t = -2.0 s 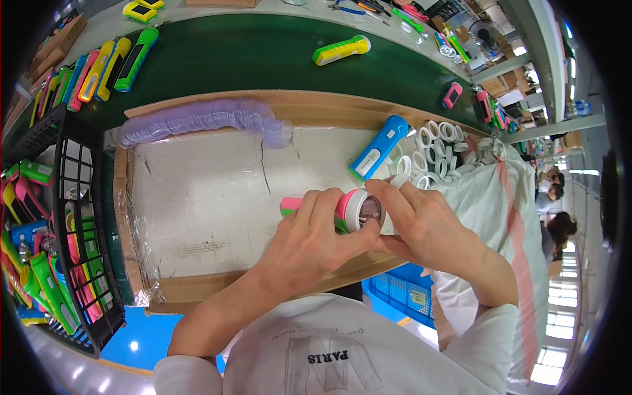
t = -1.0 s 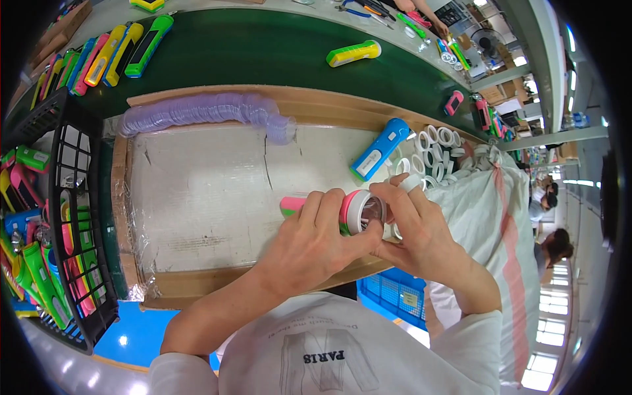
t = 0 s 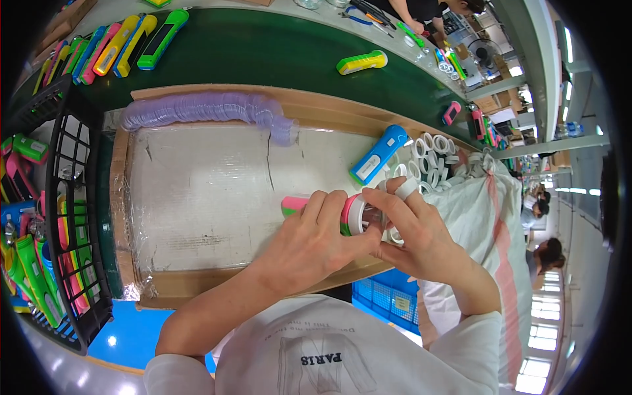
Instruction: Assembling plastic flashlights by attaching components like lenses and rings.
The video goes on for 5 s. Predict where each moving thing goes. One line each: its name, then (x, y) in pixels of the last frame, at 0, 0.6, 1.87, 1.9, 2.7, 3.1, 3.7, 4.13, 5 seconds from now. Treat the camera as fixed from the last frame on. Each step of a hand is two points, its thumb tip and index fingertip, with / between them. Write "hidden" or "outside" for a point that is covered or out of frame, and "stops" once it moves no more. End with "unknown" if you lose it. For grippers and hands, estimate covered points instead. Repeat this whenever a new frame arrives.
pink and green flashlight: (321, 210) (343, 201) (398, 182) (399, 181) (394, 50) (373, 39) stops
white plastic ring: (364, 215) (383, 200) (411, 168) (413, 166) (398, 44) (380, 25) stops
blue and green flashlight: (379, 155) (379, 155) (379, 155) (379, 155) (379, 155) (379, 155) (376, 158) (369, 176) (361, 203)
white plastic ring: hidden hidden hidden hidden hidden (416, 196) (338, 251) stops
clear plastic lens: hidden hidden hidden hidden hidden hidden (306, 163) (308, 167) (314, 176)
left hand: (348, 234)/(367, 226) (346, 229)/(372, 218) (345, 186)/(344, 156) (349, 189)/(346, 161) (326, 93)/(342, 71) (286, 144)/(294, 139) (318, 160)/(321, 159) (368, 159)/(368, 155) (306, 171)/(311, 168)
right hand: (374, 239)/(363, 196) (370, 231)/(376, 188) (356, 171)/(368, 149) (356, 164)/(367, 146) (390, 191)/(401, 185) (376, 212)/(380, 203) (378, 143)/(408, 127) (355, 192)/(384, 135) (329, 218)/(342, 188)

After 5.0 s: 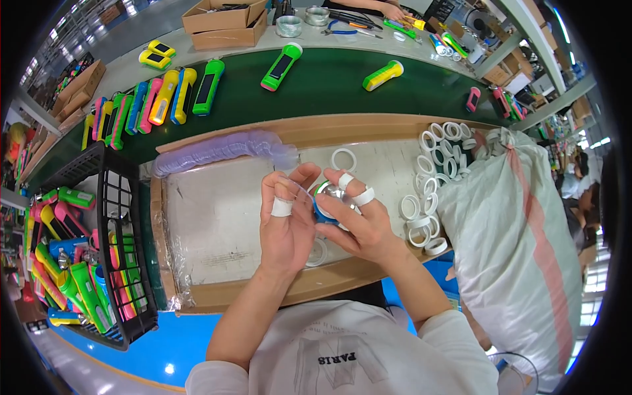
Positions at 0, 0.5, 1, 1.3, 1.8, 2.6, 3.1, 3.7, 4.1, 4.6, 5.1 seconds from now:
blue and green flashlight: (329, 205) (343, 206) (345, 207) (337, 210) (319, 200) (303, 203) (314, 219) (331, 221) (277, 199) (305, 219) (285, 221)
white plastic ring: (315, 253) (315, 253) (315, 253) hidden hidden hidden hidden hidden (287, 248) (344, 211) (321, 217)
clear plastic lens: (291, 191) (311, 200) (332, 216) (330, 223) (316, 219) (311, 215) (314, 225) (320, 219) (279, 191) (321, 223) (333, 216)
left hand: (282, 188)/(289, 185) (313, 198)/(317, 193) (325, 234)/(326, 210) (331, 245)/(323, 217) (326, 242)/(311, 206) (311, 226)/(304, 191) (323, 238)/(307, 195) (325, 229)/(313, 196) (282, 200)/(271, 170) (327, 235)/(319, 199) (322, 238)/(316, 190)
right hand: (321, 225)/(322, 196) (318, 237)/(343, 186) (317, 246)/(337, 217) (317, 257)/(340, 222) (318, 249)/(327, 230) (313, 245)/(316, 229) (326, 250)/(328, 228) (334, 247)/(334, 225) (297, 270)/(297, 247) (341, 245)/(347, 202) (332, 248)/(333, 213)

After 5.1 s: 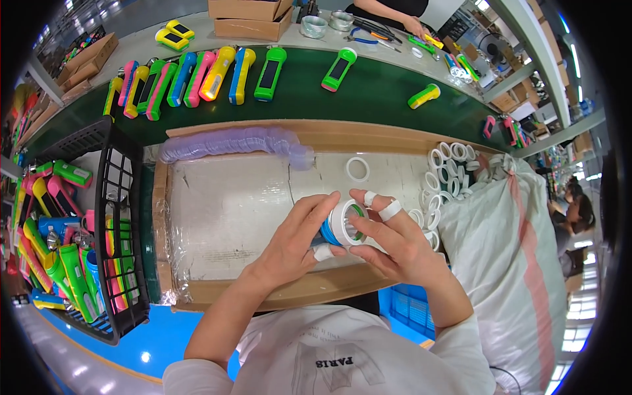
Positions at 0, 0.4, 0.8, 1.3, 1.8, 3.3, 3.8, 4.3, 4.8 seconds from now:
blue and green flashlight: (332, 225) (327, 225) (323, 232) (321, 235) (320, 243) (324, 252) (323, 255) (321, 253) (324, 248)
white plastic ring: (349, 222) (349, 226) (353, 232) (348, 235) (353, 250) (361, 258) (359, 263) (353, 257) (349, 250)
clear plastic lens: (353, 222) (352, 225) (356, 230) (355, 236) hidden hidden (365, 264) (361, 259) (357, 250)
left hand: (337, 243)/(340, 195) (323, 249)/(356, 225) (337, 253)/(354, 237) (341, 256)/(352, 241) (348, 264)/(349, 264) (347, 273)/(355, 271) (345, 279)/(350, 272) (345, 277)/(349, 275) (343, 273)/(353, 269)
right hand: (349, 253)/(355, 220) (348, 260)/(357, 226) (348, 265)/(359, 231) (362, 260)/(344, 215) (363, 271)/(338, 239) (370, 273)/(357, 235) (372, 282)/(353, 246) (364, 282)/(357, 240) (358, 276)/(357, 231)

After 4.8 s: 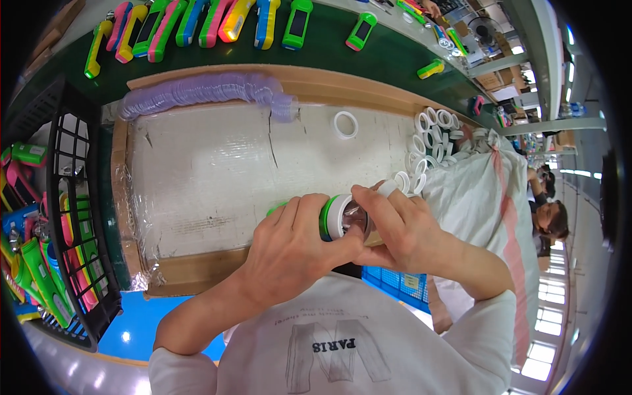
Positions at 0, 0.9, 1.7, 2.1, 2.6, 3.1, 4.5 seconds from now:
blue and green flashlight: (316, 215) (314, 228) (321, 218) (332, 215) (346, 179) (382, 62) (400, 53)
white plastic ring: (348, 218) (355, 237) (359, 219) (365, 190) (374, 154) (400, 33) (388, 40)
left hand: (337, 243)/(351, 240) (345, 248)/(353, 245) (348, 238)/(360, 229) (345, 225)/(326, 196) (355, 192)/(330, 170) (392, 58)/(364, 46) (367, 74)/(353, 45)
right hand: (357, 248)/(358, 196) (363, 258)/(351, 218) (360, 247)/(362, 195) (358, 173)/(354, 164) (373, 132)/(358, 132) (418, 133)/(417, 127) (344, 153)/(351, 129)

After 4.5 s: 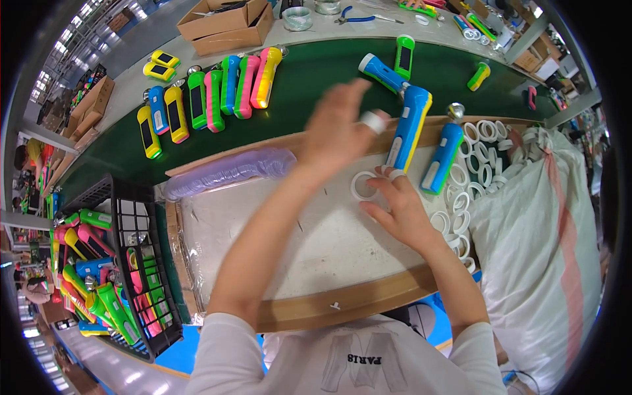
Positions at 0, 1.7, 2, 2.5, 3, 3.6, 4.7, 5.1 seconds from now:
bunch of colorful flashlights: (222, 91) (355, 98) (403, 140) (401, 158) stops
yellow and pink flashlight: (266, 77) (387, 68) (428, 121) (405, 193) (313, 241) (316, 238) (305, 248) (305, 254)
white plastic ring: (365, 186) (365, 186) hidden hidden hidden hidden (361, 172) (330, 226)
left hand: (370, 115)/(349, 85) (367, 127)/(337, 80) (397, 173)/(385, 126) (320, 201)/(318, 169) (327, 268)/(320, 213) (326, 266)/(303, 210) (312, 279)/(298, 231) (309, 289)/(298, 238)
right hand: (366, 205)/(369, 179) (371, 95)/(387, 77) (419, 155)/(441, 133) (408, 251)/(432, 200) (351, 222)/(352, 198) (331, 242)/(339, 232) (375, 184)/(359, 170) (312, 191)/(313, 165)

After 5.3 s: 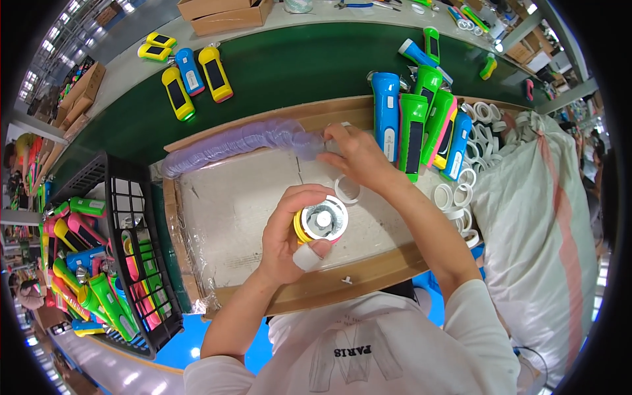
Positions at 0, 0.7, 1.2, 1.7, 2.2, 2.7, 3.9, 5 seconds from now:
yellow and pink flashlight: (317, 223) (318, 223) (311, 221) (316, 229) (304, 216) (307, 218) (319, 235) (323, 241)
clear plastic lens: (327, 149) (326, 219) (311, 217) (318, 226) (306, 211) (309, 213) (339, 226) hidden
white plastic ring: hidden hidden (440, 196) (365, 208) (336, 212) (370, 225) (338, 225) (345, 245)
left hand: (333, 253)/(320, 191) (337, 245)/(314, 195) (319, 235)/(304, 192) (321, 244)/(310, 199) (310, 232)/(294, 184) (313, 231)/(296, 184) (335, 245)/(328, 213) (352, 263)/(363, 255)
right hand: (325, 158)/(330, 137) (335, 244)/(329, 216) (423, 208)/(433, 194) (369, 238)/(363, 219) (333, 221)/(336, 192) (362, 226)/(362, 200) (331, 263)/(348, 215) (367, 267)/(342, 241)

